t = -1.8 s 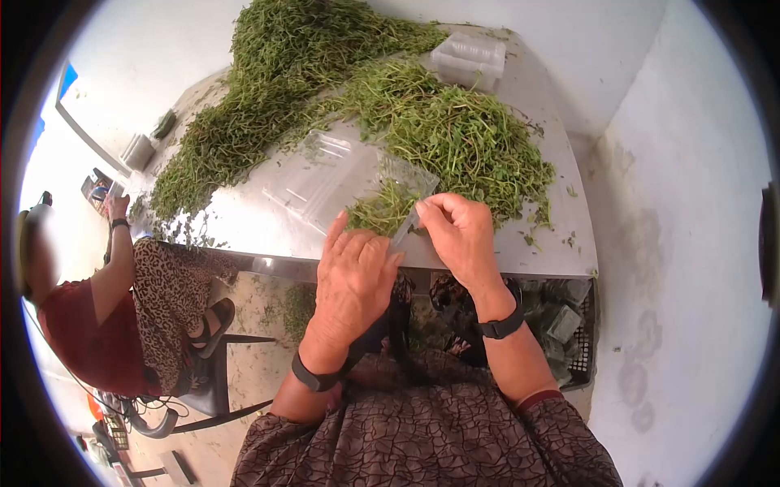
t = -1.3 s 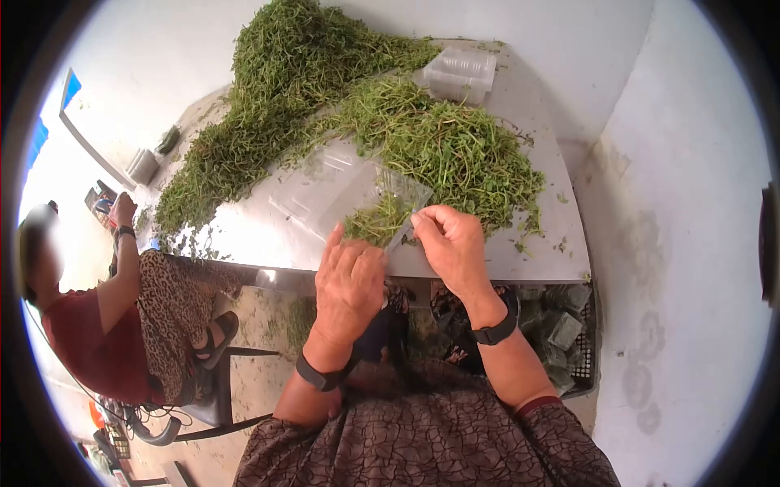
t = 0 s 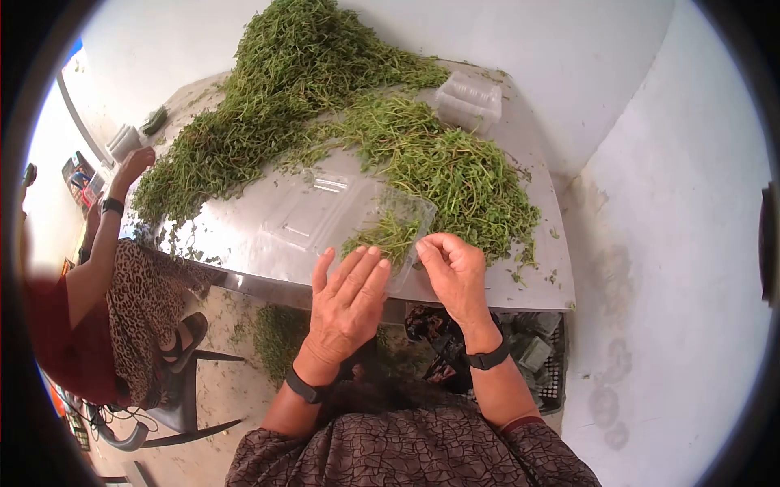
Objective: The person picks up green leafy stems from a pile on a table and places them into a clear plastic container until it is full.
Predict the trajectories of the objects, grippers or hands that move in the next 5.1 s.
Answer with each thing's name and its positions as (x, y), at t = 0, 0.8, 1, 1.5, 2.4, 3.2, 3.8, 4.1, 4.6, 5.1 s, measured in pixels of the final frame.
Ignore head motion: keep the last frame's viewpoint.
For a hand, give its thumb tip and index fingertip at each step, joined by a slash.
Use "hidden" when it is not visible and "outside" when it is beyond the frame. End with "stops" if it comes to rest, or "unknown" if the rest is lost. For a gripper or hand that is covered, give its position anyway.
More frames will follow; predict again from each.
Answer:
clear plastic clamshell container: (351, 222) (355, 212) (338, 211) stops
left hand: (375, 290)/(388, 263) (328, 258)/(337, 240) (317, 263)/(329, 245) (310, 260)/(318, 240) stops
right hand: (419, 244)/(419, 245) (419, 246)/(418, 249) (441, 233)/(440, 231) (493, 149)/(492, 140) (497, 154)/(500, 159) (497, 147)/(497, 151) (398, 161)/(400, 152) (449, 155)/(450, 147) (487, 161)/(487, 156) (500, 145)/(497, 148)

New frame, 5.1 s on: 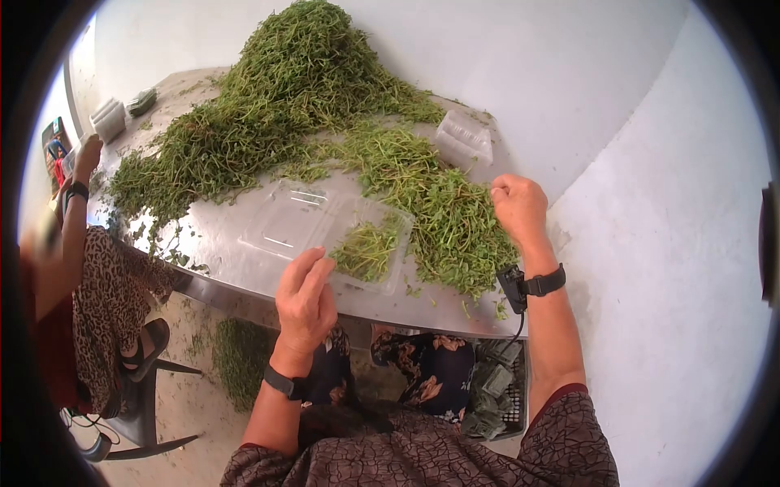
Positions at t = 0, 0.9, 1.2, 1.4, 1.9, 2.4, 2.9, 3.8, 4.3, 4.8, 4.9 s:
clear plastic clamshell container: (329, 233) (329, 233) (329, 233) (329, 233) (329, 233) (329, 233) (329, 233) (337, 243) (351, 235) stops
small bunch of leafy green stems: hidden hidden hidden hidden (471, 189) (457, 183) (378, 232) (369, 266) (379, 262) hidden hidden
right hand: (497, 189)/(493, 191) (475, 192)/(471, 185) (479, 201)/(475, 190) (483, 198)/(477, 194) (487, 184)/(487, 176) (471, 172)/(468, 172) (405, 203)/(399, 205) (397, 295)/(397, 279) (389, 305)/(388, 287) (397, 302)/(395, 282) (397, 302)/(395, 282)

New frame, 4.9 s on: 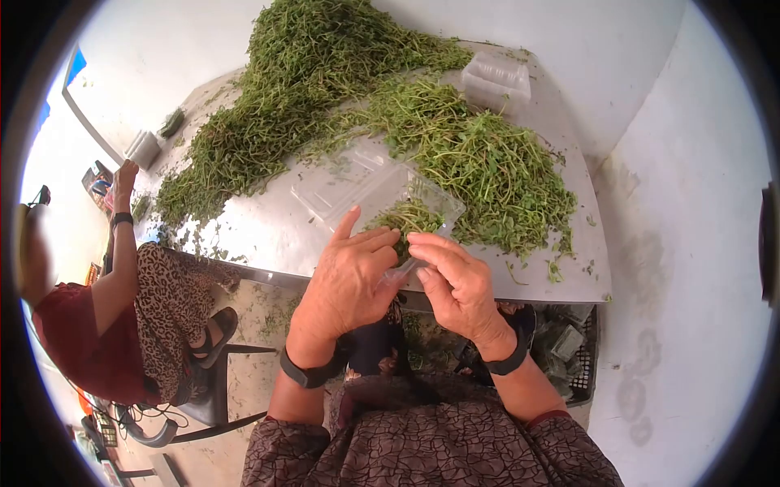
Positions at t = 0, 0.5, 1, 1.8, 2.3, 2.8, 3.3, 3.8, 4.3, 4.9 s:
left hand: (395, 282)/(393, 266) (415, 290)/(418, 240) (382, 295)/(383, 271) (402, 297)/(400, 258) (392, 296)/(379, 271) (404, 305)/(392, 270) (406, 295)/(392, 262) (396, 296)/(377, 274) (425, 297)/(402, 253) (420, 262)/(409, 239)

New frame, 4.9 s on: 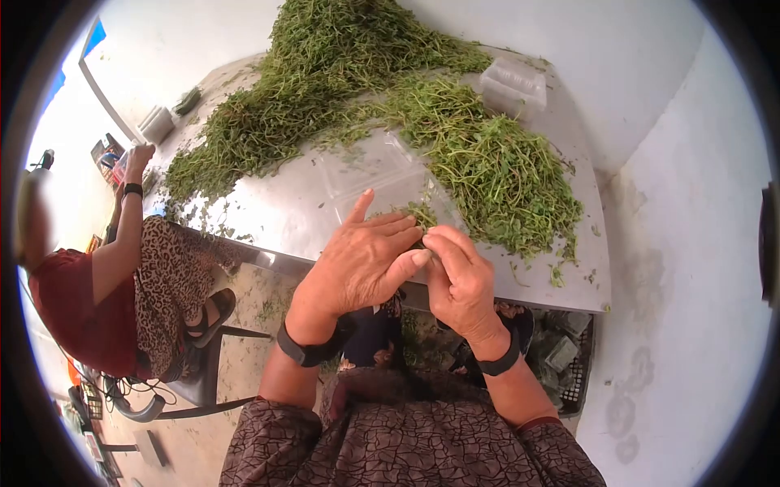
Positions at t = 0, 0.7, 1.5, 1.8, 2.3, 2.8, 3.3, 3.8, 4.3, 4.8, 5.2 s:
leafy green sprig: hidden hidden hidden hidden hidden hidden hidden hidden (489, 131) (491, 133) (488, 149)
left hand: (427, 252)/(417, 231) (400, 272)/(392, 236) (385, 289)/(367, 256) (405, 288)/(388, 259) (345, 246)/(336, 228) (347, 202)/(347, 217) (339, 206)/(337, 216) (345, 207)/(338, 220) stops
right hand: (436, 259)/(430, 240) (435, 262)/(431, 239) (433, 260)/(429, 239) (434, 260)/(429, 238) (433, 259)/(429, 239) (433, 259)/(427, 239) (453, 252)/(447, 231) (515, 175)/(510, 161) (483, 160)/(482, 153) (496, 155)/(500, 159) (504, 152)/(504, 156)

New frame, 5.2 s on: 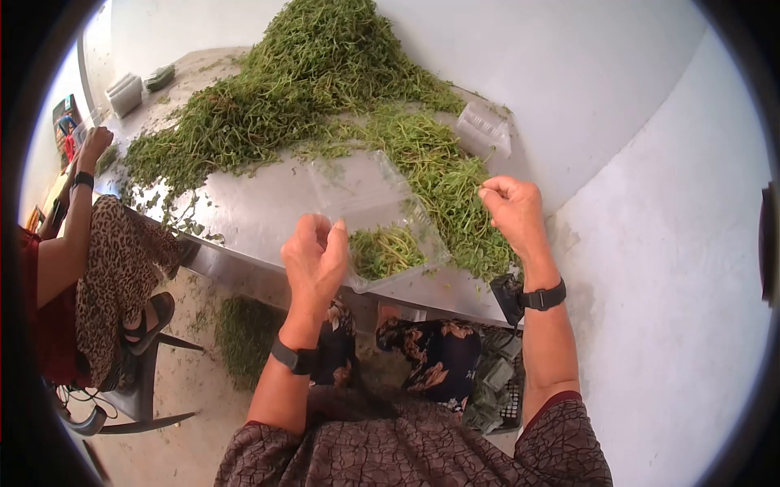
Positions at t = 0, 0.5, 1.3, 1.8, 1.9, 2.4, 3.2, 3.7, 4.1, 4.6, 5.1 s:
leafy green sprig: (468, 186) (393, 230) (375, 241) hidden hidden hidden hidden hidden hidden hidden hidden
leafy sprig with long pale stem: hidden hidden hidden hidden hidden hidden (487, 190) (468, 188) (408, 230) (404, 229) (397, 231)
right hand: (482, 190)/(480, 194) (419, 219)/(420, 218) (394, 240)/(390, 234) (468, 203)/(460, 199) (489, 204)/(481, 198) (497, 203)/(494, 194) (500, 191)/(502, 197) (490, 200)/(488, 206) (443, 217)/(443, 220) (444, 226)/(438, 221) (431, 227)/(423, 223)

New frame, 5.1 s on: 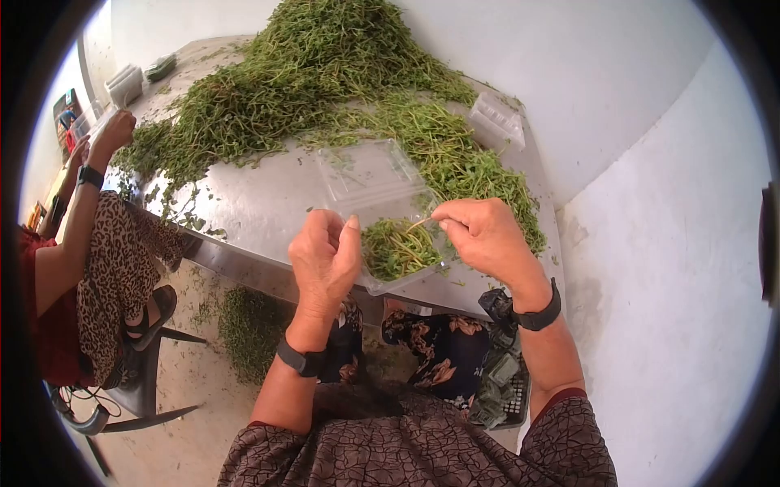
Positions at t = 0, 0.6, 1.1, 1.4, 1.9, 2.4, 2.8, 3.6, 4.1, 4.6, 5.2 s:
leafy sprig with long pale stem: (411, 228) (407, 229) (408, 227) (410, 226) (409, 230) (391, 237) (414, 205) (390, 223) (393, 238) hidden hidden
right hand: (447, 224)/(437, 219) (444, 206)/(435, 200) (470, 220)/(464, 209) (452, 227)/(451, 218) (443, 223)/(450, 226) (415, 227)/(414, 223) (450, 199)/(444, 196) (413, 221)/(408, 215) (413, 239)/(405, 230) (480, 160)/(478, 153) (451, 159)/(455, 155)

